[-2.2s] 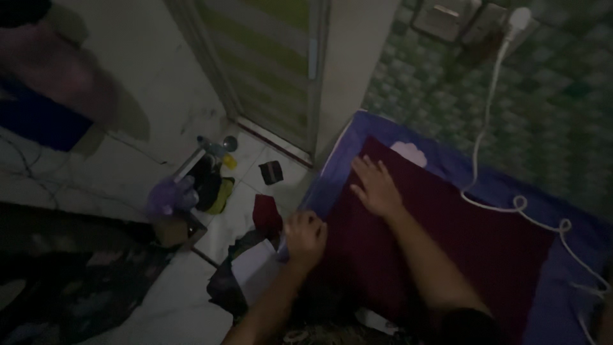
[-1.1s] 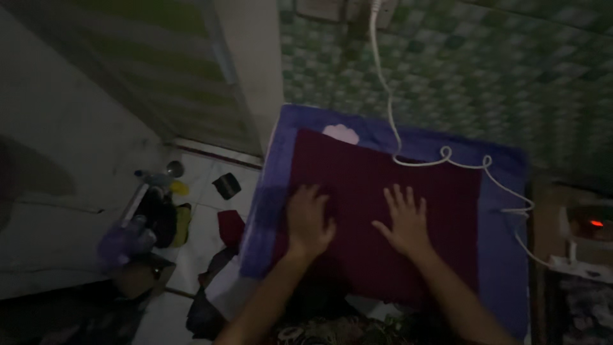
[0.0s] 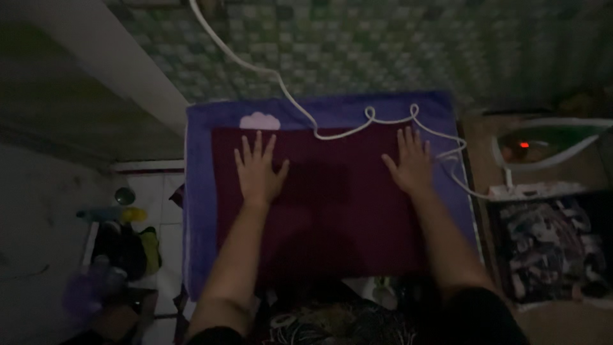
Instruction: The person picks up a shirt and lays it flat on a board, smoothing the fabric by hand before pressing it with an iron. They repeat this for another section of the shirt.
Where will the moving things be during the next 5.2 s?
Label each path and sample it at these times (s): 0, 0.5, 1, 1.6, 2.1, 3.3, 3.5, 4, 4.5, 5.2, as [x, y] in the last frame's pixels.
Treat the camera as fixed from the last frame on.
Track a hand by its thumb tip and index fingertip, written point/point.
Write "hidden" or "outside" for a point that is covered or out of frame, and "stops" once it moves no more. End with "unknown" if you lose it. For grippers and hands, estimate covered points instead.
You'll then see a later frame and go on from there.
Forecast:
green and white corded iron: [538, 153] [538, 153] [538, 153] [538, 153] [533, 142] [403, 204] [404, 200] [423, 148] [384, 172] [396, 190]
left hand: [287, 162]/[271, 135] [294, 228]/[276, 196] [290, 224]/[266, 196] [407, 215]/[394, 182] [406, 204]/[395, 172] [287, 216]/[265, 192] [286, 210]/[262, 188] [277, 203]/[259, 185] [268, 204]/[255, 185] [266, 204]/[256, 184]
right hand: [381, 158]/[400, 130] [400, 228]/[422, 201] [395, 253]/[415, 227] [505, 188]/[544, 180] [535, 145]/[543, 136] [382, 204]/[393, 194] [382, 202]/[395, 193] [399, 141]/[420, 134] [370, 158]/[371, 152] [376, 195]/[388, 181]

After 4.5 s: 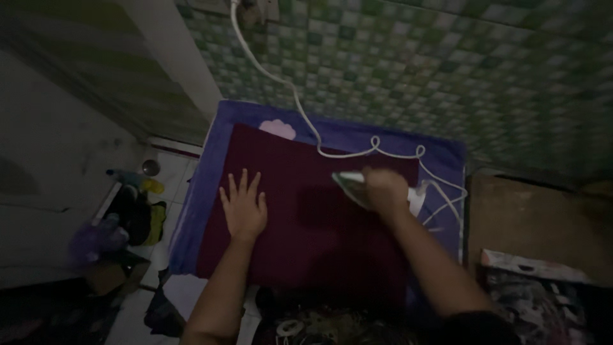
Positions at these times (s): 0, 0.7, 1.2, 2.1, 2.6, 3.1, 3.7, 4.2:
green and white corded iron: [376, 192] [383, 212] [410, 175] [373, 181] [319, 189] [275, 210] [256, 166] [258, 197]
left hand: [262, 192]/[255, 172] [260, 191]/[256, 172] [260, 192]/[255, 171] [259, 193]/[254, 172] [247, 200]/[241, 178] [215, 235]/[201, 211] [209, 235]/[198, 213] [204, 230]/[198, 208]
right hand: [364, 174]/[368, 169] [361, 208]/[376, 199] [384, 163]/[406, 162] [347, 178]/[368, 169] [294, 182]/[315, 174] [253, 211]/[272, 202] [233, 164]/[254, 155] [238, 198]/[255, 187]

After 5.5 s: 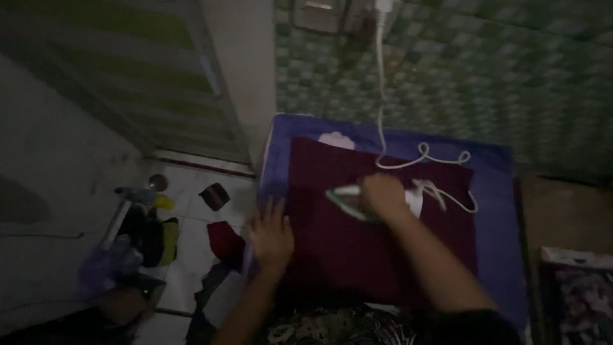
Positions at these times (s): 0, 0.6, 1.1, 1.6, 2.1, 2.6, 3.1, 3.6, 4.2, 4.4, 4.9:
green and white corded iron: [372, 201] [465, 226] [493, 182] [469, 228] [490, 238] [466, 243] [442, 262] [413, 279] [350, 275] [337, 269] [327, 224]
left hand: [287, 219]/[278, 201] [350, 211]/[341, 184] [397, 214]/[389, 183] [385, 204]/[385, 181] [381, 204]/[383, 184] [365, 218]/[358, 194] [332, 233]/[317, 209] [287, 260]/[267, 247] [275, 294]/[277, 295] [276, 294]/[277, 293] [279, 298]/[280, 300]
right hand: [357, 204]/[365, 194] [443, 211]/[460, 214] [471, 166]/[493, 171] [461, 225]/[463, 220] [463, 226]/[476, 222] [446, 238]/[453, 229] [428, 260]/[428, 248] [389, 283]/[398, 268] [326, 279]/[339, 262] [318, 275]/[326, 257] [302, 223]/[319, 215]

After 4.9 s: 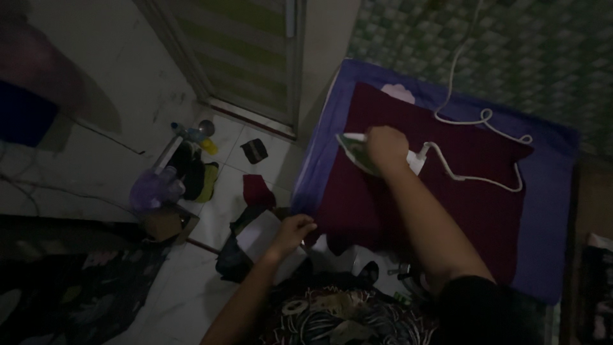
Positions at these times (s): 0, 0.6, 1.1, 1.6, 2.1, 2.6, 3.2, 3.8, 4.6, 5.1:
green and white corded iron: [376, 154] [417, 194] [388, 143] [426, 215] [490, 221] [549, 221] [551, 160] [524, 215] [519, 250] [502, 257]
left hand: [314, 226]/[314, 228] [314, 222]/[313, 223] [324, 202]/[320, 205] [332, 171]/[329, 171] [393, 164]/[390, 145] [405, 166]/[399, 139] [429, 161]/[428, 140] [431, 160]/[432, 141] [388, 197]/[388, 171] [355, 194]/[361, 175]
right hand: [352, 149]/[370, 145] [391, 183]/[411, 182] [364, 134]/[384, 132] [401, 220]/[402, 200] [468, 213]/[480, 205] [535, 203]/[550, 210] [529, 145]/[549, 146] [509, 211]/[513, 202] [484, 244]/[501, 235] [467, 253]/[485, 252]

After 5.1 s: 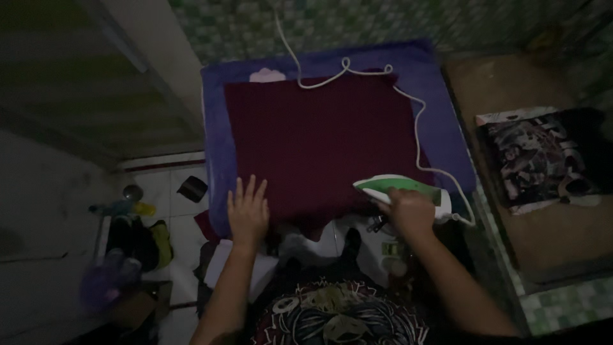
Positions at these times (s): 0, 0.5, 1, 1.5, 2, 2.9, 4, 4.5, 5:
maroon shirt: [326, 150] [326, 150] [326, 150] [326, 150] [326, 150] [326, 150] [326, 150] [326, 150] [297, 172]
green and white corded iron: [402, 195] [356, 203] [283, 211] [268, 182] [316, 192] [539, 87] [548, 69] [519, 72] [519, 72]
left hand: [265, 201]/[262, 181] [231, 209]/[230, 194] [197, 221]/[193, 206] [198, 215]/[193, 201] [210, 194]/[207, 182] [397, 147]/[397, 125] [449, 72]/[463, 63] [388, 124]/[395, 108] [353, 123]/[355, 109]
right hand: [376, 205]/[389, 197] [338, 215]/[347, 203] [267, 231]/[280, 214] [252, 192]/[259, 173] [301, 207]/[299, 192] [558, 91]/[552, 87] [526, 87]/[532, 83] [436, 126]/[454, 106] [383, 200]/[380, 194]

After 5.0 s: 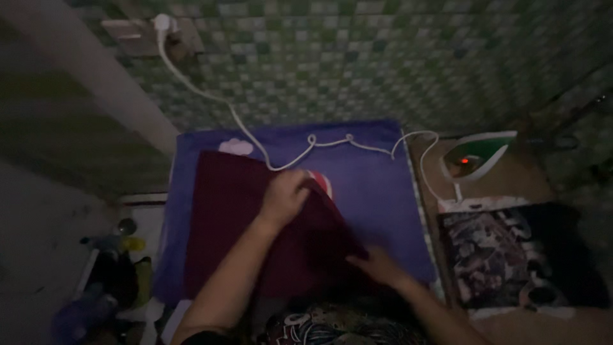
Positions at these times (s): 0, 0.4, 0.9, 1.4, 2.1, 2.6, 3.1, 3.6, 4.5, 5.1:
maroon shirt: [263, 230] [267, 252] [267, 262] [276, 241] [281, 215] [302, 220] [307, 220] [306, 223] [302, 226] [296, 228]
left hand: [309, 193]/[312, 181] [199, 208]/[194, 201] [59, 238]/[40, 236] [96, 208]/[88, 194] [125, 263]/[141, 240] [199, 303]/[208, 289] [215, 318]/[218, 294] [264, 173]/[249, 162] [226, 175]/[219, 157] [182, 178]/[178, 178]
right hand: [348, 262]/[348, 254] [369, 285]/[360, 267] [506, 231]/[479, 231] [514, 181]/[494, 172] [505, 231]/[484, 228] [422, 277]/[415, 269] [420, 297]/[427, 289] [371, 175]/[376, 162] [354, 152]/[361, 132] [373, 139]/[375, 126]

